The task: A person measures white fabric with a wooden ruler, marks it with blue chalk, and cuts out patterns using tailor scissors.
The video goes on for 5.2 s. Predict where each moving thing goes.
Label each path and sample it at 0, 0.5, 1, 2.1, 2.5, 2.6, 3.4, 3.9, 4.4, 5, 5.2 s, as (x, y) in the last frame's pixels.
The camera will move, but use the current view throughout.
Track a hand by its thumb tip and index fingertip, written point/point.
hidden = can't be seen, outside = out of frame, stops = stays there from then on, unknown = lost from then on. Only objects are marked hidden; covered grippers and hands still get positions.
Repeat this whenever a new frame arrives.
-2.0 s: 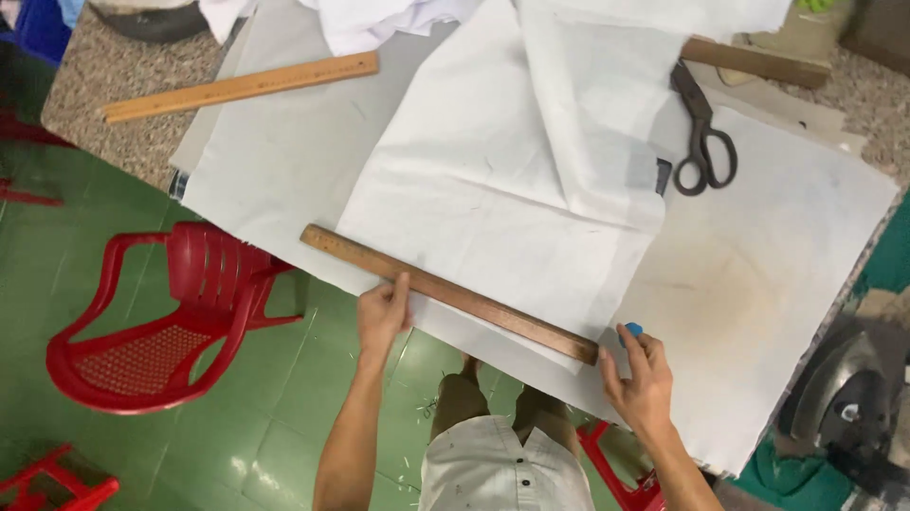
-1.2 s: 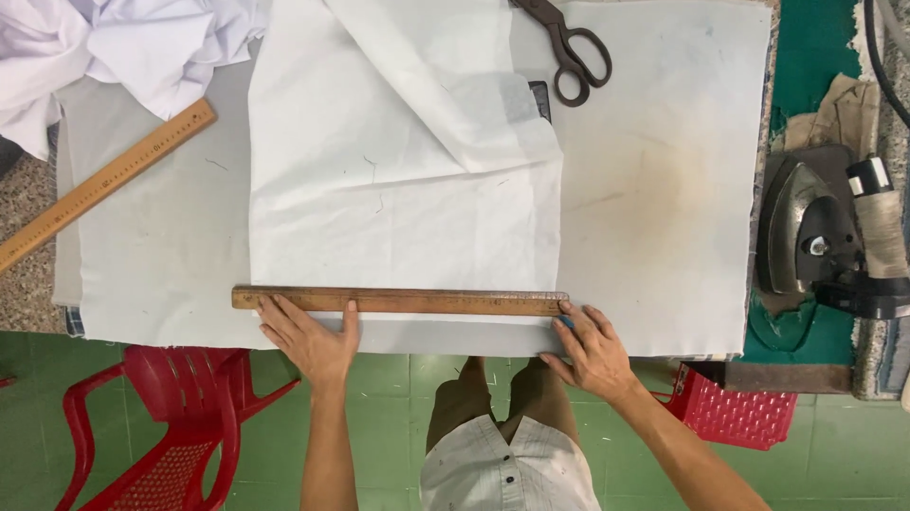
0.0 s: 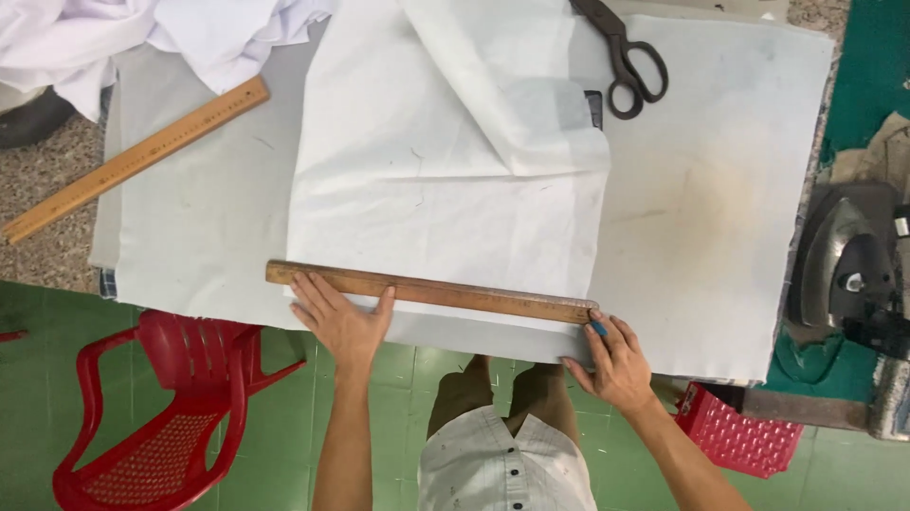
dark brown wooden ruler: (431, 292) (431, 291) (454, 283) (442, 282) (432, 228) stops
blue tailor's chalk: (599, 326) (601, 324) (358, 259) (622, 294) (667, 252) stops
black tailor scissors: (621, 47) (621, 47) (621, 47) (621, 47) (621, 47) (614, 39) (716, 279) (659, 338) (650, 333) (713, 287) (666, 299)
left hand: (391, 291)/(311, 271) (395, 290)/(311, 271) (394, 291)/(309, 270) (392, 286)/(309, 271) (404, 246)/(332, 251) (435, 260)/(368, 265) (543, 350)/(527, 335) (580, 347)/(553, 334) (580, 349)/(551, 335) (540, 331)/(495, 327) (534, 325)/(495, 318)
right hand: (562, 355)/(583, 323) (564, 355)/(586, 319) (356, 268)/(352, 256) (627, 303)/(620, 299) (673, 145)/(669, 131) (643, 109)/(645, 75) (789, 300)/(759, 290) (707, 360)/(704, 369) (700, 360)/(694, 356) (774, 313)/(755, 312) (717, 319)/(708, 330)

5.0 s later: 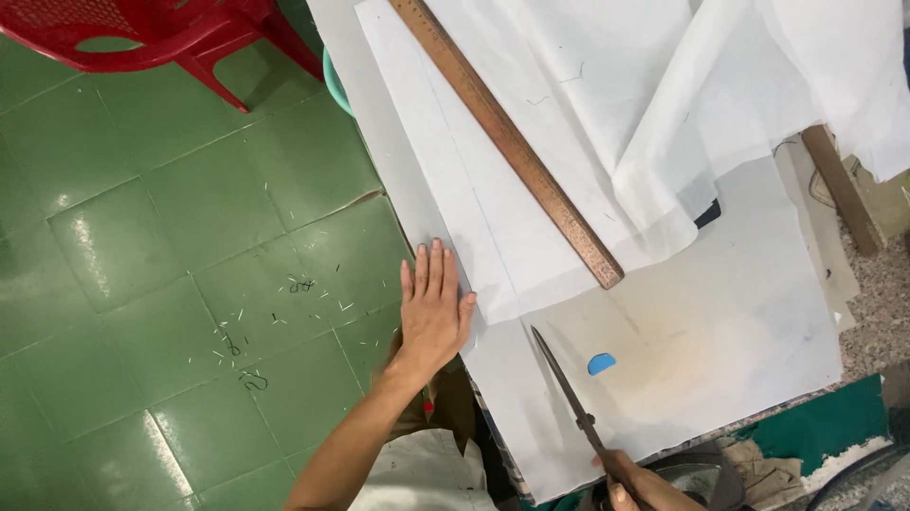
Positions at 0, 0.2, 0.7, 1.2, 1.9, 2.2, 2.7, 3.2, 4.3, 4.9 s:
black tailor scissors: (586, 422) (558, 388) (545, 365) (542, 346) (534, 315) (513, 280) (512, 263) (494, 234) (482, 203) (480, 192)
left hand: (471, 294)/(447, 251) (471, 286)/(455, 246) (473, 284)/(458, 245) (468, 247)/(447, 205) (456, 208)/(433, 166) (449, 193)/(428, 151) (432, 154)/(408, 111) (429, 148)/(406, 105) (407, 97)/(387, 52) (405, 93)/(386, 49)
right hand: (606, 479)/(588, 466) (580, 436)/(556, 438) (559, 413)/(541, 410) (558, 391)/(539, 397) (546, 349)/(528, 366) (523, 319)/(513, 329) (521, 297)/(509, 312) (496, 269)/(499, 288) (488, 231)/(483, 253) (482, 222)/(479, 245)

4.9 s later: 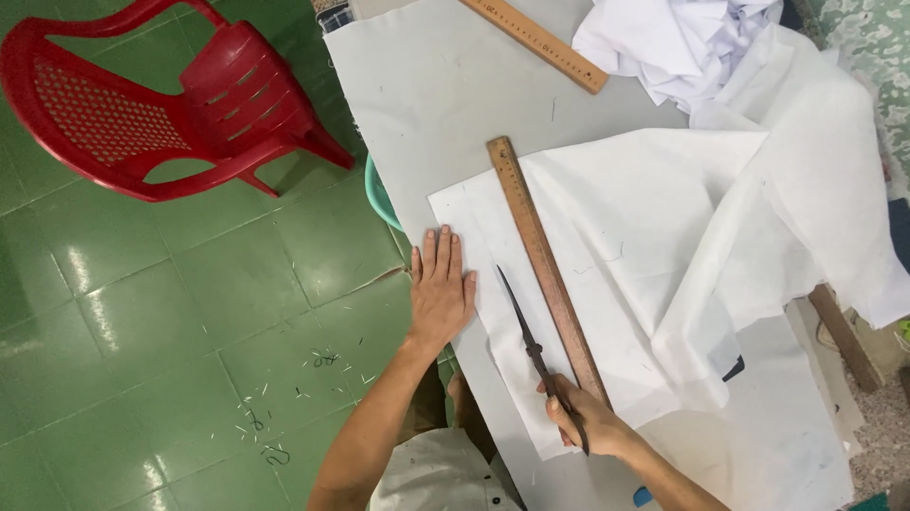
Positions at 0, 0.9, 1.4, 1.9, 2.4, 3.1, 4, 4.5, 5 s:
dark brown wooden ruler: (550, 281) (550, 281) (550, 281) (550, 281) (550, 281) (550, 281) (544, 300) (557, 289) (534, 297)
black tailor scissors: (535, 351) (517, 312) (499, 272) (496, 257) (639, 323) outside (778, 489) stops
narrow white fabric strip: (515, 376) (510, 356) (501, 349) (504, 344) (495, 350) (750, 367) hidden hidden hidden
left hand: (472, 272)/(455, 235) (475, 265)/(452, 226) (468, 228)/(445, 188) (468, 228)/(445, 188) (478, 253)/(475, 254) (842, 387)/(837, 358) (549, 334)/(562, 317) (571, 328)/(590, 314) (531, 317)/(549, 314)
right hand: (547, 397)/(536, 399) (529, 351)/(526, 363) (512, 309)/(504, 320) (505, 294)/(502, 308) (606, 371)/(611, 360) outside (641, 489)/(662, 500) (594, 456)/(600, 451) (642, 493)/(663, 488)

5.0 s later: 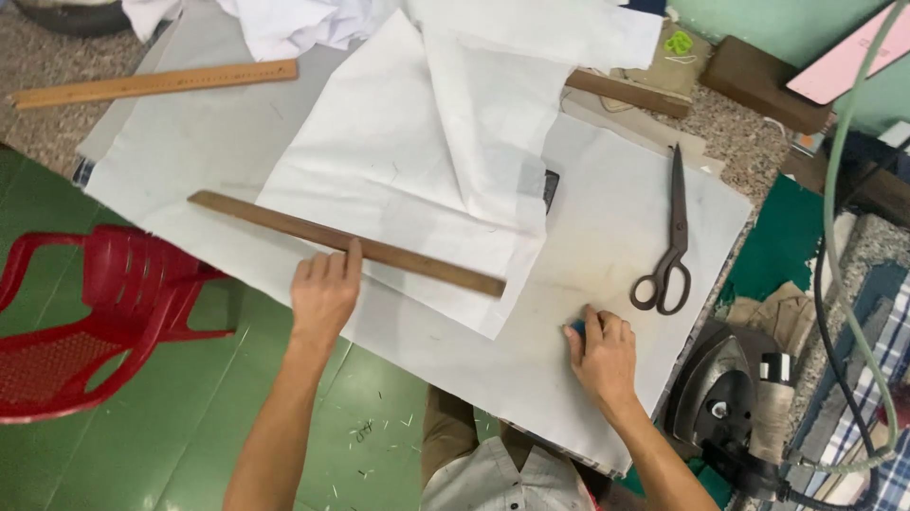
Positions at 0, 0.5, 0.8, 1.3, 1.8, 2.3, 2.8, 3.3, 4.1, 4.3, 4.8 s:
dark brown wooden ruler: (347, 244) (325, 356) (311, 418) (408, 434) (411, 433) (412, 437) (398, 426) (192, 331) (179, 311) stops
blue tailor's chalk: (579, 326) (582, 338) (513, 311) (553, 314) (531, 306) (503, 305) (523, 300) (388, 225) (249, 166) (251, 167) (243, 171)
left hand: (341, 259)/(353, 247) (350, 410)/(320, 384) (335, 436)/(332, 416) (437, 410)/(428, 389) (439, 409)/(431, 386) (442, 410)/(433, 388) (420, 404)/(410, 380) (221, 301)/(204, 284) (207, 282)/(202, 268) stops
right hand: (568, 328)/(585, 311) (577, 346)/(588, 330) (514, 313)/(512, 312) (554, 313)/(556, 310) (526, 312)/(528, 305) (514, 312)/(511, 302) (534, 307)/(531, 294) (403, 231)/(402, 224) (268, 177)/(264, 166) (271, 177)/(265, 165) (265, 178)/(254, 167)

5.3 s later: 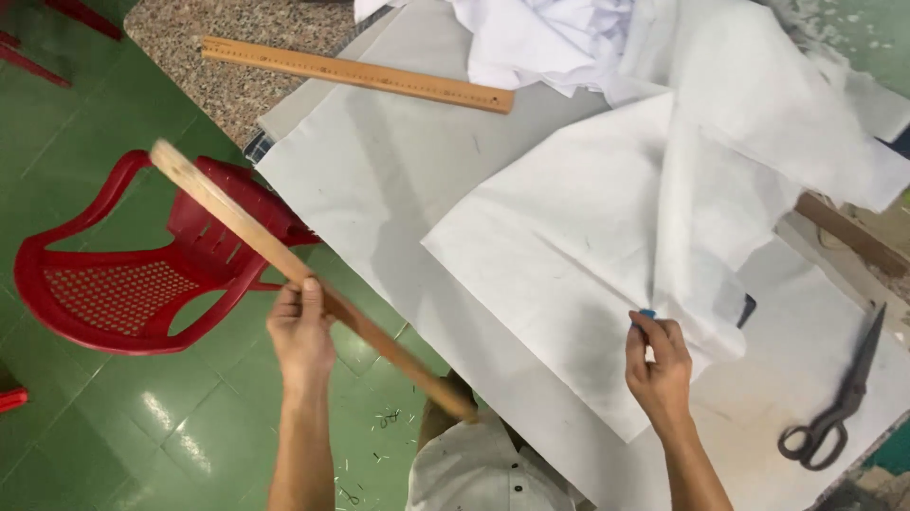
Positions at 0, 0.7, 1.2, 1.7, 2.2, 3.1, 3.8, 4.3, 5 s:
dark brown wooden ruler: (310, 281) (550, 342) (544, 337) (547, 337) (549, 336) (541, 332) (537, 327) (540, 321) (552, 323)
blue tailor's chalk: (647, 315) (686, 458) (640, 450) (643, 445) (643, 445) (643, 443) (642, 441) (651, 436) (511, 250)
left hand: (323, 283)/(329, 280) (484, 310)/(453, 289) (493, 300)/(458, 253) (502, 297)/(454, 247) (505, 297)/(453, 243) (507, 295)/(459, 243) (517, 304)/(454, 241) (525, 301)/(464, 242) (523, 297)/(467, 239)
right hand: (636, 333)/(631, 317) (647, 470)/(686, 455) (596, 459)/(641, 443) (594, 456)/(643, 440) (592, 457)/(644, 442) (595, 454)/(644, 438) (590, 453)/(641, 436) (601, 454)/(648, 433) (514, 261)/(515, 242)

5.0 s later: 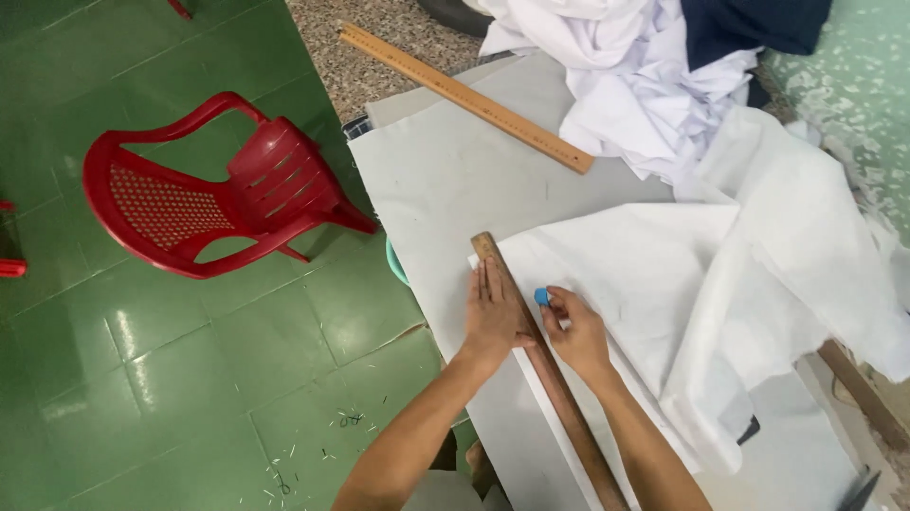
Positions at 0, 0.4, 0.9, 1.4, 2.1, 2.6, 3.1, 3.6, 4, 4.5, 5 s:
dark brown wooden ruler: (552, 380) (548, 368) (545, 368) (527, 357) (580, 339) stops
blue tailor's chalk: (542, 297) (502, 239) (560, 363) outside outside outside outside outside hidden hidden hidden
black tailor scissors: (859, 494) (859, 494) (859, 494) (859, 494) outside outside outside outside outside (630, 500) (624, 486)
left hand: (537, 344)/(503, 273) (534, 340)/(503, 275) (536, 344)/(501, 272) (533, 343)/(496, 269) (560, 460)/(529, 408) (582, 486)/(553, 436) (584, 485)/(556, 437) (584, 484)/(558, 436) (586, 483)/(557, 434) (585, 482)/(556, 433) (557, 432)/(528, 386)
right hand: (542, 308)/(549, 290) (505, 247)/(504, 230) (564, 376)/(560, 361) outside outside outside outside outside outside outside outside

